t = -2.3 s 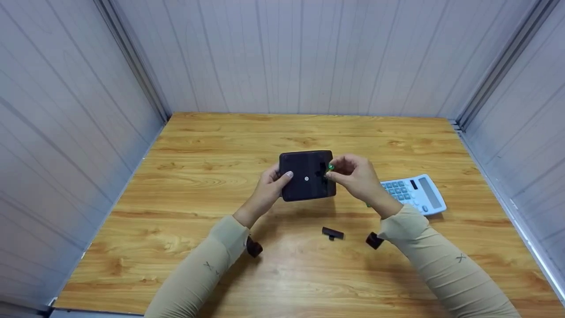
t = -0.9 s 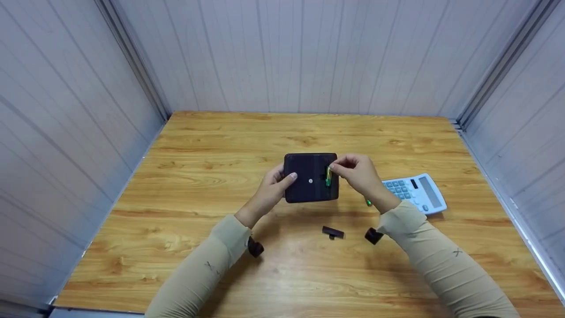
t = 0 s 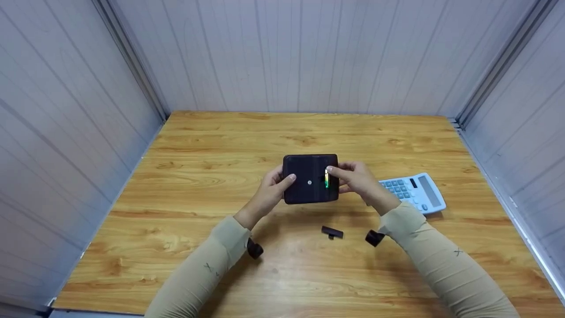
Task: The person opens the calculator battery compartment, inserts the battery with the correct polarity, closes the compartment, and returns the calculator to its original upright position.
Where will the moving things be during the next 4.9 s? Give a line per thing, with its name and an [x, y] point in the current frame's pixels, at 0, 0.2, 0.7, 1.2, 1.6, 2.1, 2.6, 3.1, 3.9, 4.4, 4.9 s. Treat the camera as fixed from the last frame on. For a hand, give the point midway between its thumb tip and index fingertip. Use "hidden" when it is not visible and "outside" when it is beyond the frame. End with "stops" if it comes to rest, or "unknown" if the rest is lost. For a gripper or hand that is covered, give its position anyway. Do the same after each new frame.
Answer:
black battery cover: [332, 232] [332, 232] [332, 232] [332, 232] [332, 232] [332, 232] [332, 232] [329, 231] [329, 231] [329, 221] [327, 211]
right hand: [326, 166] [325, 166] [327, 166] [333, 177] [335, 190] [331, 210] [327, 229] [325, 233] [325, 234] [325, 225] [323, 214]

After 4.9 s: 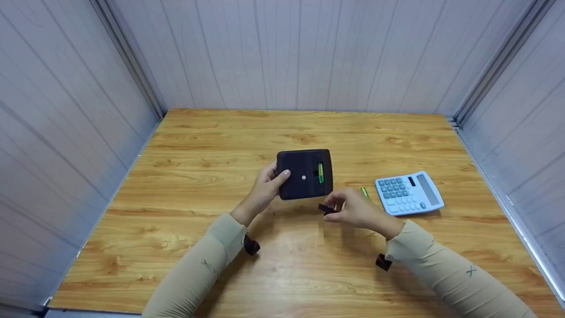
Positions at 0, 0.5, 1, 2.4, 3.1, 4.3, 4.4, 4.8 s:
black battery cover: [327, 209] [326, 196] [323, 182] [324, 175] stops
right hand: [322, 213] [319, 199] [317, 184] [322, 171] [323, 173] [328, 167] stops

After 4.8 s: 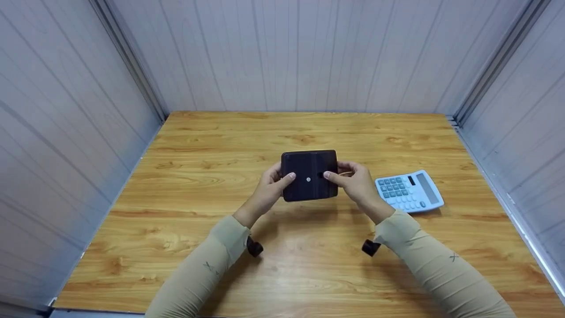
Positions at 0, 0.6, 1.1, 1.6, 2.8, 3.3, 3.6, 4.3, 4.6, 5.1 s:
black calculator: [309, 176] [309, 175] [308, 174] [307, 171] [312, 171] [312, 172] [315, 169] [316, 164] stops
left hand: [294, 168] [295, 170] [298, 172] [299, 171] [308, 184] [310, 184] [309, 184] [298, 158] [292, 156] [289, 158]

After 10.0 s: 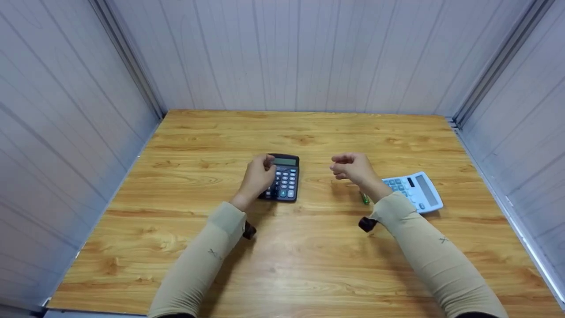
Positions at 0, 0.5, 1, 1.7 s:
left hand: [272, 161] [284, 163] [298, 167] [321, 175]
right hand: [328, 161] [342, 160] [358, 160] [379, 162]

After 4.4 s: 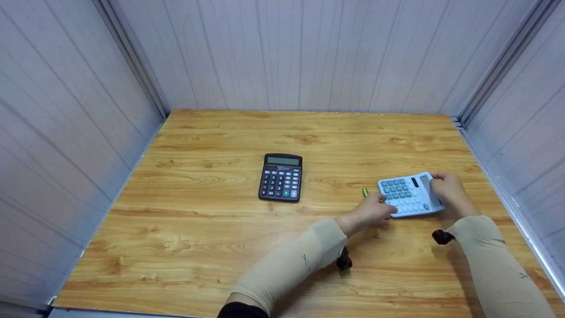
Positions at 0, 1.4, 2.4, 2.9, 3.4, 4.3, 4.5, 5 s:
light blue calculator: [411, 194] [400, 180] [379, 176] [366, 175] [352, 177] [341, 178] [341, 177] [346, 176]
left hand: [390, 203] [377, 185] [352, 177] [339, 177] [326, 177] [314, 177] [314, 174] [309, 167]
right hand: [431, 177] [423, 162] [402, 158] [387, 156] [372, 160] [358, 167] [360, 166] [362, 164]

